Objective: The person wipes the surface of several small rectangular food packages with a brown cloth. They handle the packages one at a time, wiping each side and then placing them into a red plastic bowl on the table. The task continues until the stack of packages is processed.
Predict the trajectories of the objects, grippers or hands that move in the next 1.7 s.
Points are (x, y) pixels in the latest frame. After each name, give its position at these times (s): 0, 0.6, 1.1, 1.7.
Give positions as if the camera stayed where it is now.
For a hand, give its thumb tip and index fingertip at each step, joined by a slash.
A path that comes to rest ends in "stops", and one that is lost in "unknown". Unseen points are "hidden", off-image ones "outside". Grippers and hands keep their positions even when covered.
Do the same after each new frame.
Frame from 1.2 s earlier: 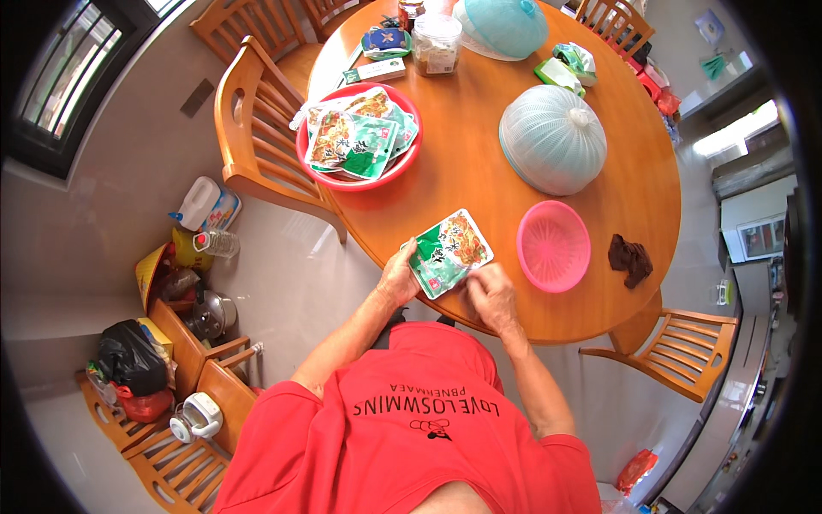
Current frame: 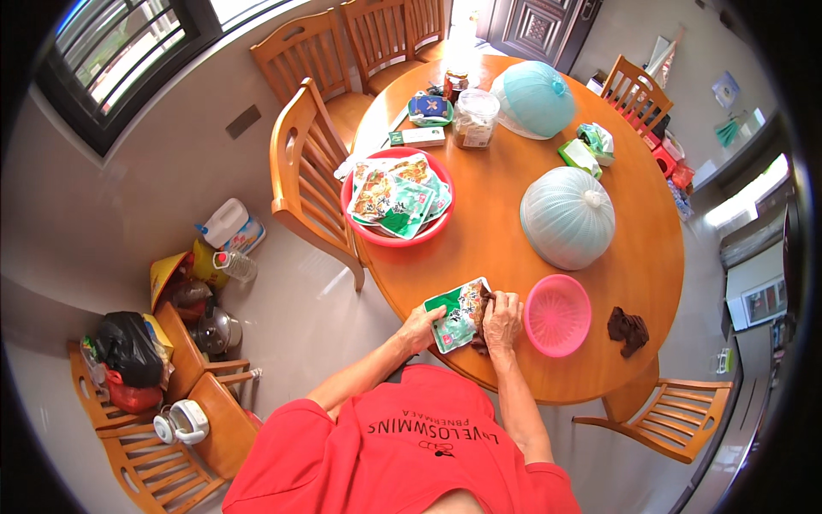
green and white food package: (459, 314) (400, 178) (398, 183) (397, 193)
left hand: (446, 306)/(452, 297) (383, 187)/(381, 172) (376, 193)/(354, 172) (388, 239)/(390, 239)

